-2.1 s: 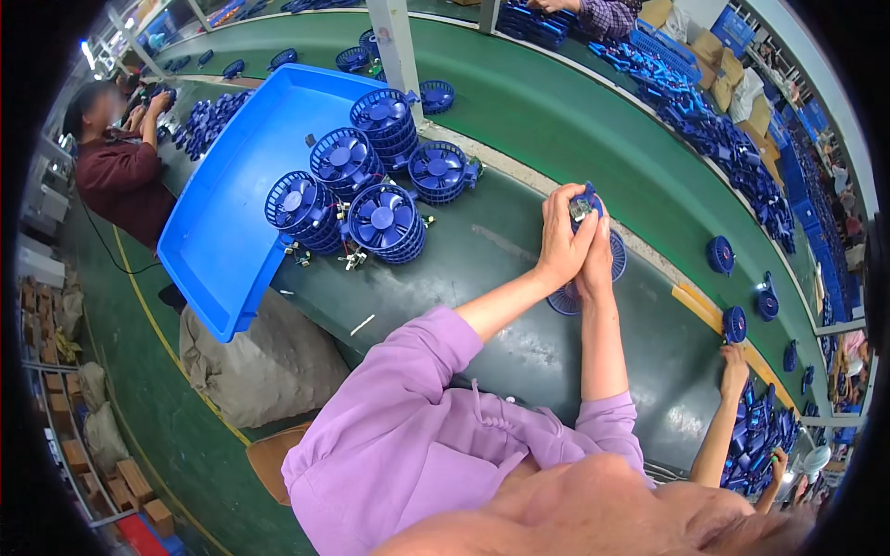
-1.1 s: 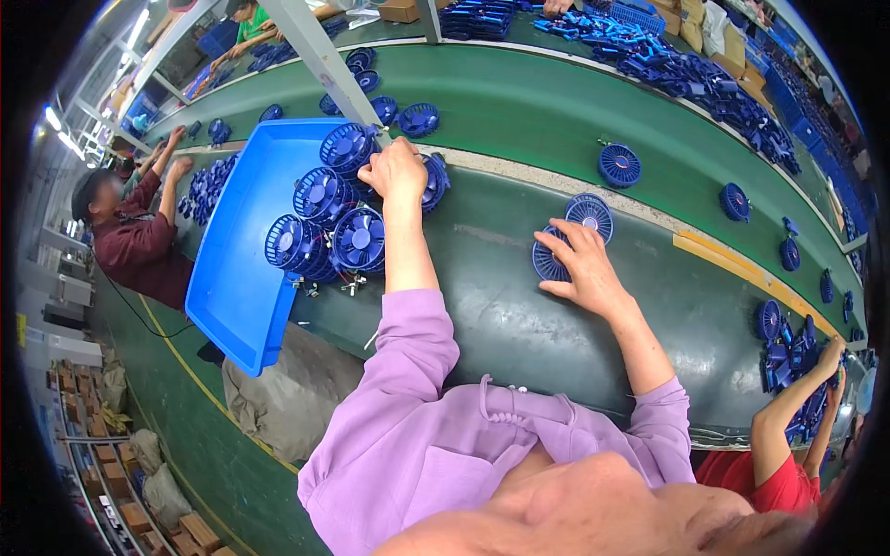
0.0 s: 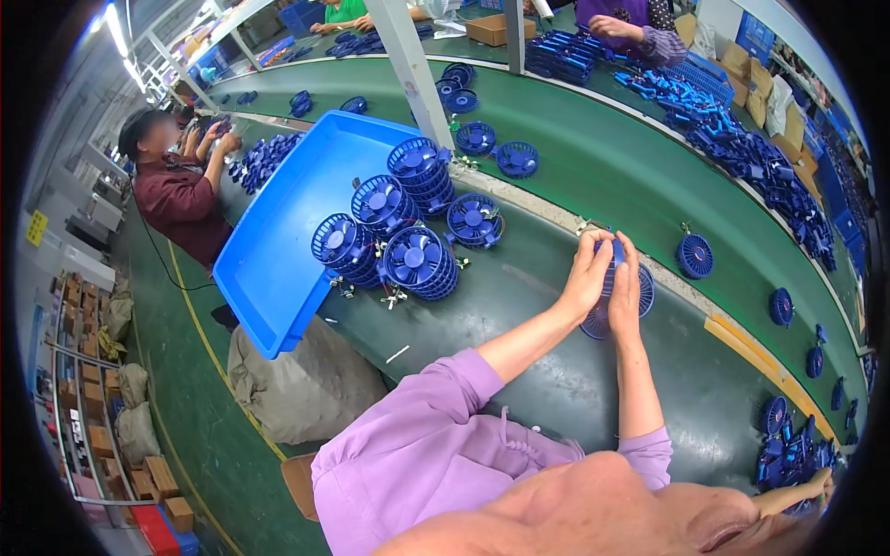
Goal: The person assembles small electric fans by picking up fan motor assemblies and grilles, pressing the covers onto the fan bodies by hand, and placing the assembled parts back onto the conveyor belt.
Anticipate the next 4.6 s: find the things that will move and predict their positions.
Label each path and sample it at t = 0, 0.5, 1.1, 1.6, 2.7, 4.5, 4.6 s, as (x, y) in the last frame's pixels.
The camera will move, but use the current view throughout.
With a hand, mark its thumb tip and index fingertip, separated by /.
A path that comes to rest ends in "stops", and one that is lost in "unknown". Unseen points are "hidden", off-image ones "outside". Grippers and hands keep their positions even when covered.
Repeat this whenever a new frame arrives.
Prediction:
blue fan body with circuit board: (609, 259) (605, 255) (734, 266) stops
blue fan body with circuit board: (517, 158) (517, 158) (517, 158) (574, 192) (596, 248) (697, 239) (697, 239)
round blue fan grille: (616, 257) (612, 254) (735, 265) stops
round blue fan grille: (595, 320) (595, 320) (595, 320) (597, 308) (611, 245) (699, 238) (699, 238)
left hand: (603, 245)/(607, 239) (608, 255)/(602, 237) (544, 173)/(522, 152) (560, 180)/(559, 171) (599, 216)/(609, 214) (585, 179)/(570, 159) (581, 176)/(564, 155)
right hand: (619, 264)/(617, 234) (643, 257)/(618, 231) (591, 324)/(606, 274) (585, 330)/(593, 283) (603, 249)/(615, 219) (654, 266)/(685, 239) (642, 280)/(671, 246)

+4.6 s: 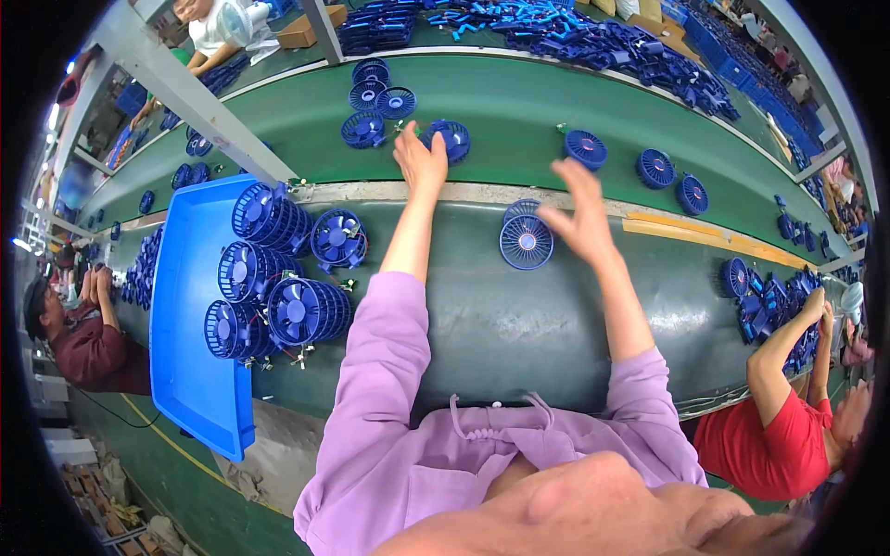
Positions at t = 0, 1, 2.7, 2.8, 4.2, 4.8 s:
blue fan body with circuit board: (446, 142) (481, 192) (591, 150) (691, 161) stops
blue fan body with circuit board: (363, 129) (363, 129) hidden hidden (484, 195) (496, 192)
round blue fan grille: (526, 242) (492, 193) (593, 149) (693, 161) stops
round blue fan grille: (526, 213) (526, 213) (526, 213) (526, 213) (493, 195) (504, 191)
round blue fan grille: (369, 96) (369, 96) (438, 87) (430, 83) (564, 90) (564, 90)
left hand: (435, 135)/(410, 123) (448, 170)/(471, 165) (458, 122)/(450, 98) (452, 117)/(446, 94) (455, 171)/(477, 168) (482, 179)/(473, 174)
right hand: (540, 213)/(557, 166) (474, 217)/(492, 162) (554, 180)/(582, 149) (546, 194)/(570, 158) (473, 221)/(481, 170) (504, 184)/(491, 164)

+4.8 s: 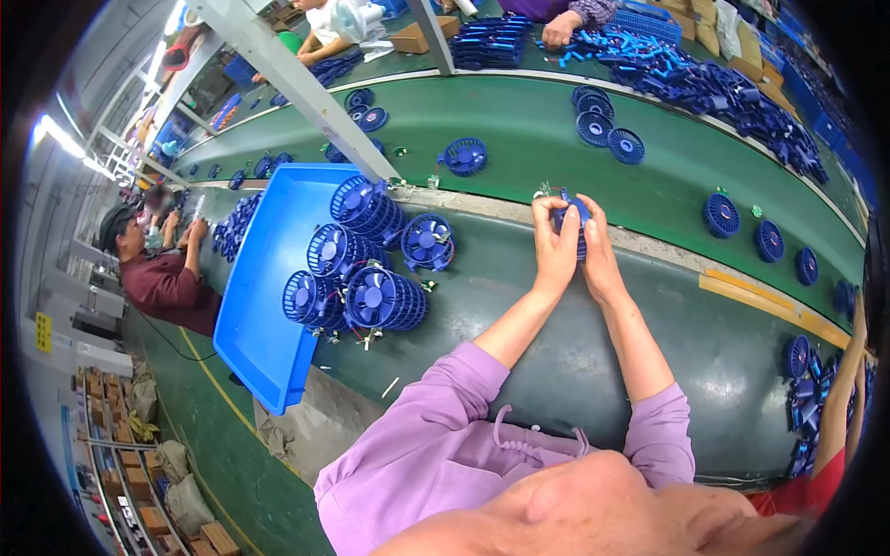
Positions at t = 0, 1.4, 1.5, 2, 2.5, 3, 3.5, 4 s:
blue fan body with circuit board: (572, 227) (741, 211) stops
blue fan body with circuit board: (463, 156) (556, 179) (563, 184) (576, 176) (585, 171) (639, 178) (789, 256) (789, 256)
round blue fan grille: (578, 227) (742, 212) stops
round blue fan grille: (626, 145) (588, 178) (587, 184) (585, 178) (591, 171) (640, 176) (790, 255) (790, 255)
round blue fan grille: (595, 128) (595, 128) (595, 128) (595, 128) (595, 128) (595, 128) (595, 128) (628, 116)
round blue fan grille: (595, 108) (595, 108) (595, 108) (595, 108) (595, 108) (595, 108) (595, 108) (619, 96)
left hand: (567, 211)/(560, 204) (534, 167)/(539, 163) (538, 169)/(548, 165) (543, 165)/(558, 158) (551, 170)/(555, 159) (594, 208)/(592, 190) (607, 229)/(612, 218) (608, 231)/(610, 223)
right hand: (587, 219)/(579, 197) (584, 176)/(585, 158) (580, 184)/(586, 158) (564, 204)/(577, 159) (570, 195)/(574, 159) (629, 196)/(642, 167) (675, 154)/(696, 126) (653, 120)/(660, 104)

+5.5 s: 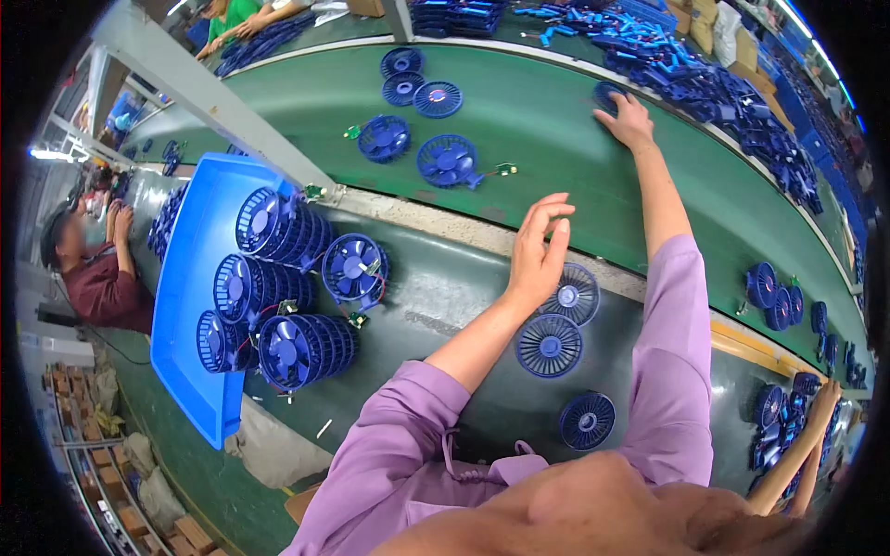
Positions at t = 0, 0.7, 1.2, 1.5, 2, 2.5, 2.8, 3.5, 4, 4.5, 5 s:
blue fan body with circuit board: (448, 160) (448, 160) (509, 201) (548, 238) (576, 287) (574, 295) (573, 297) (685, 267) (755, 342) stops
blue fan body with circuit board: (384, 138) (384, 138) (384, 138) (384, 138) (384, 138) (384, 138) (384, 138) (502, 156) (528, 174) (518, 172) (524, 220)
round blue fan grille: (609, 97) (547, 320) (693, 386) (731, 446) (638, 401) (596, 402) (603, 387) (693, 276) (757, 342) stops
round blue fan grille: (438, 99) (438, 99) (438, 99) (438, 99) (438, 99) (438, 99) (438, 99) (438, 99) (559, 123) (575, 150) (534, 209)
left hand: (565, 223)/(568, 209) (484, 144)/(491, 120) (477, 179)/(474, 171) (498, 194)/(540, 197) (545, 216)/(572, 225) (547, 239)/(554, 215) (556, 249)/(552, 216) (498, 157)/(469, 134) (501, 157)/(493, 148) (497, 154)/(494, 150) (495, 194)/(530, 184)
right hand: (594, 114)/(607, 96) (572, 276)/(594, 268) (573, 247)/(588, 212) (575, 257)/(598, 217) (581, 269)/(581, 233) (577, 297)/(584, 224) (580, 269)/(576, 224) (651, 235)/(673, 210) (561, 152)/(575, 116) (554, 172)/(570, 137) (514, 259)/(517, 203)

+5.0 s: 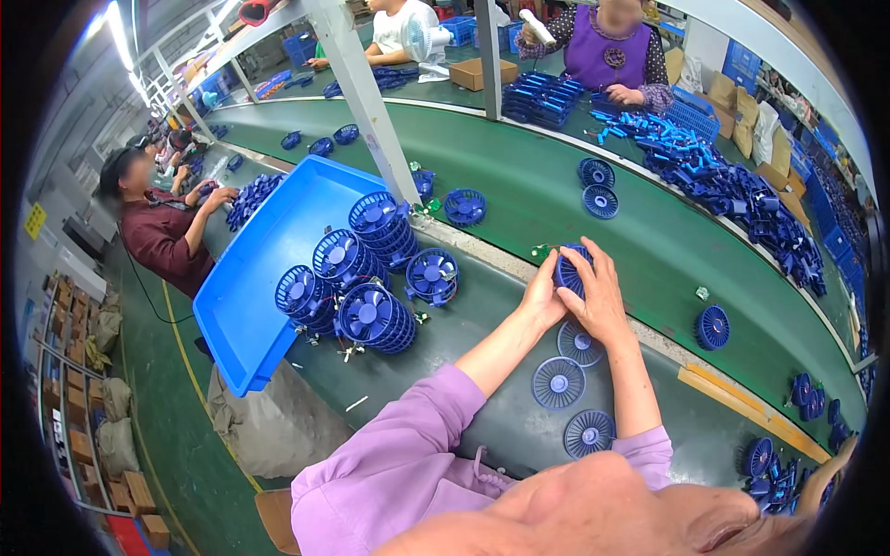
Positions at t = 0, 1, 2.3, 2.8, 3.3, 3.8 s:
blue fan body with circuit board: (569, 271) (585, 256) (758, 346) stops
blue fan body with circuit board: (421, 185) (421, 185) (421, 185) (421, 185) (421, 185) (495, 217)
round blue fan grille: (576, 270) (593, 252) (760, 346) stops
round blue fan grille: (599, 202) (599, 202) (635, 244) (621, 372) (609, 397) (609, 397)
round blue fan grille: (595, 174) (595, 174) (627, 210) (605, 348) (606, 364) (610, 369)
left hand: (551, 249)/(577, 247) (566, 253)/(573, 250) (587, 279)/(588, 270) (578, 261)/(580, 255) (530, 224)/(510, 204) (554, 245)/(545, 229)
right hand: (558, 292)/(567, 252) (583, 271)/(593, 239) (634, 215)/(649, 202) (626, 386)/(639, 350) (603, 392)/(622, 350) (603, 383)/(623, 342)

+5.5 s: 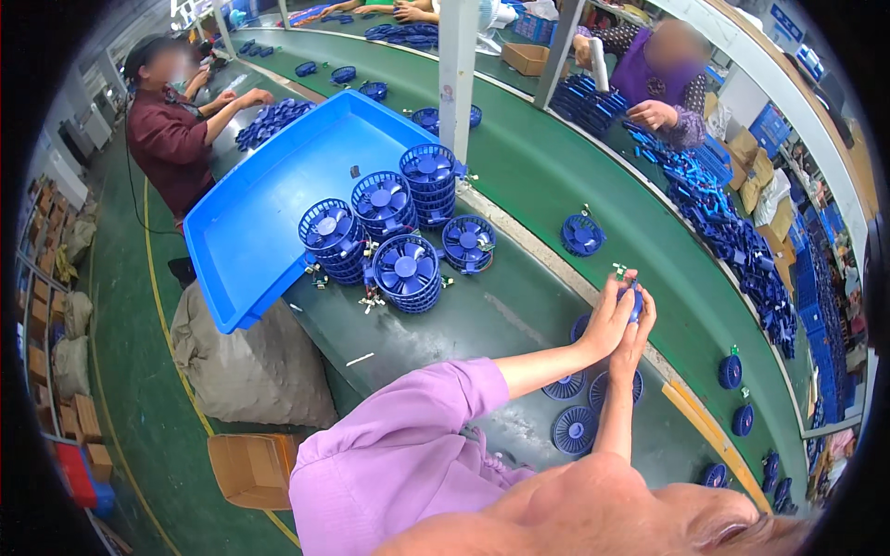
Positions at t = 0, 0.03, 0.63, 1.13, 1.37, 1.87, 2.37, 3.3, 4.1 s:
blue fan body with circuit board: (630, 300) (633, 302) (687, 332) (724, 340) stops
blue fan body with circuit board: (581, 234) (581, 234) (581, 234) (599, 257) (599, 258) (593, 274) (607, 318) (596, 300) (690, 355)
blue fan body with circuit board: hidden hidden hidden (446, 136) (446, 136) (446, 136) (446, 136) (446, 136) (486, 160)
round blue fan grille: (583, 329) (583, 329) (583, 329) (583, 329) (585, 338) (630, 325) (627, 326) (604, 307) (692, 355)
round blue fan grille: (637, 302) (639, 303) (689, 332) (725, 340) stops
left hand: (624, 292)/(627, 274) (624, 294)/(625, 272) (604, 247)/(597, 212) (595, 241)/(592, 231) (594, 236)/(593, 232) (589, 251)/(604, 253) (612, 286)/(623, 290) (615, 296)/(617, 278) (502, 164)/(490, 149)
right hand: (627, 319)/(640, 291) (629, 317)/(640, 290) (654, 330)/(680, 316) (571, 360)/(590, 326) (568, 354)/(592, 318) (637, 324)/(627, 304) (630, 321)/(651, 309) (611, 318)/(629, 295) unknown

